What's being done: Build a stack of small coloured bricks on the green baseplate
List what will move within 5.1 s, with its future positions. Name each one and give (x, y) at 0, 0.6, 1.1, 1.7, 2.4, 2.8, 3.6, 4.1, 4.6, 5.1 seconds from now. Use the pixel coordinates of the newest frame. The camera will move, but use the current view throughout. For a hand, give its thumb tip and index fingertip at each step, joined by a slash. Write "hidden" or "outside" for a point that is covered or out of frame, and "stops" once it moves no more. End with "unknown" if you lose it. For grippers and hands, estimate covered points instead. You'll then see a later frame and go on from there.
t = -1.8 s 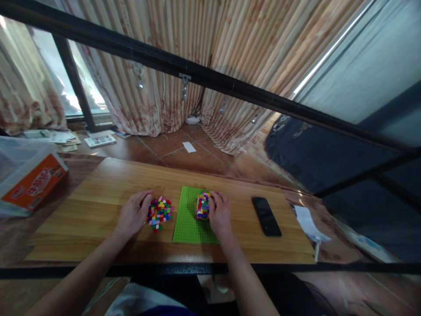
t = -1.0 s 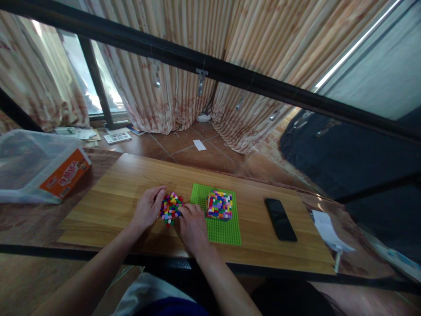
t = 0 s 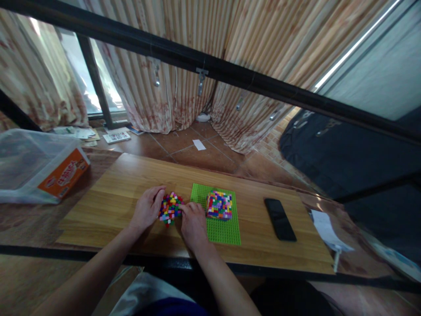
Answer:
right hand: (183, 212)/(177, 208) (181, 211)/(177, 206) (179, 209)/(178, 209) (178, 210)/(177, 209) (183, 210)/(178, 209) (184, 208)/(177, 210) (181, 209)/(176, 208) (185, 208)/(178, 204) (182, 212)/(173, 209) (175, 221)/(170, 216)

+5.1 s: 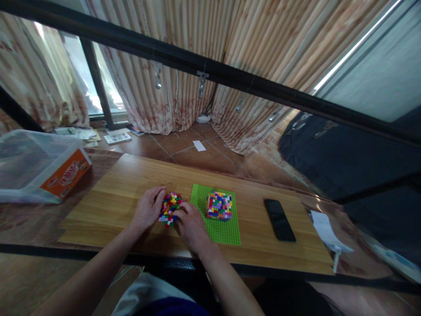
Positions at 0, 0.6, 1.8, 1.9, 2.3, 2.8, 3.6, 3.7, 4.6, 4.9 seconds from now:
right hand: (175, 221)/(170, 216) (174, 223)/(171, 222) (182, 215)/(176, 214) (181, 216)/(176, 215) (182, 210)/(176, 210) (179, 209)/(175, 209) (181, 209)/(176, 207) (181, 209)/(176, 207) (182, 207)/(177, 206) (178, 209)/(173, 204)

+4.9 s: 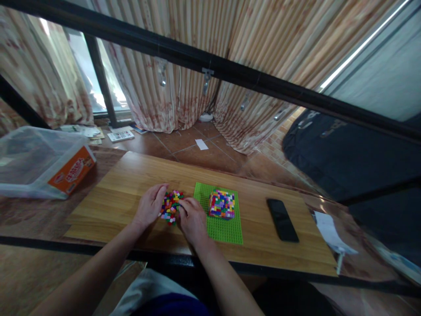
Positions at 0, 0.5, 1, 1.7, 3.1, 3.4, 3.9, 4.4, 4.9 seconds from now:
right hand: (180, 207)/(176, 202) (172, 209)/(170, 210) (182, 206)/(178, 208) (177, 210)/(173, 210) (164, 219)/(168, 215) (171, 219)/(170, 218) (166, 224)/(164, 223) stops

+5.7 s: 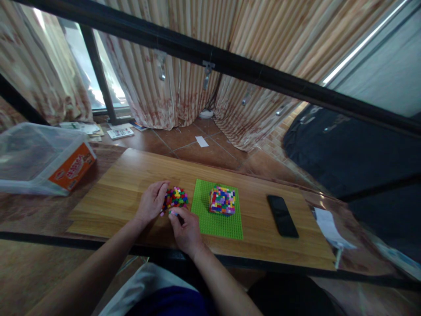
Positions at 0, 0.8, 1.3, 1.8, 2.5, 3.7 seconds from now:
small light blue brick: (170, 212) hidden hidden (190, 211) (229, 197) (227, 198)
right hand: (172, 215)/(166, 216) (177, 206)/(172, 214) (174, 207)/(169, 205) (190, 213)/(185, 209) (229, 200)/(228, 196) (227, 200)/(229, 194)

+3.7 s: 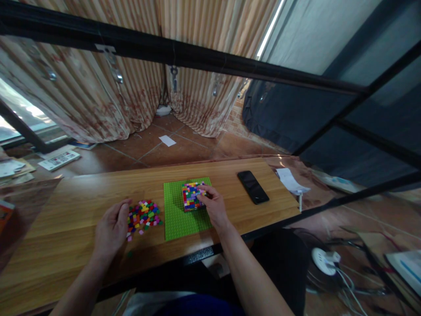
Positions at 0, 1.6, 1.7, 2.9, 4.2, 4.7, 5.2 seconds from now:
small green brick: (130, 255) (130, 255) (130, 255) (147, 243) (202, 195) (201, 195) hidden

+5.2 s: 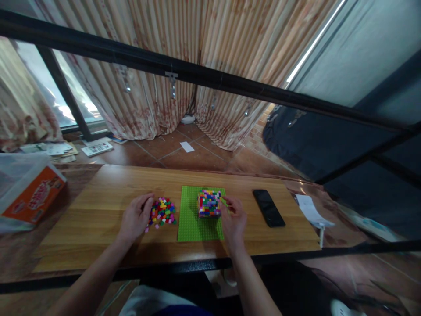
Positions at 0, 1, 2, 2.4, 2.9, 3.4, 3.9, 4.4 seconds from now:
right hand: (220, 202)/(220, 199) (180, 224)/(175, 225) (220, 203)/(219, 201) stops

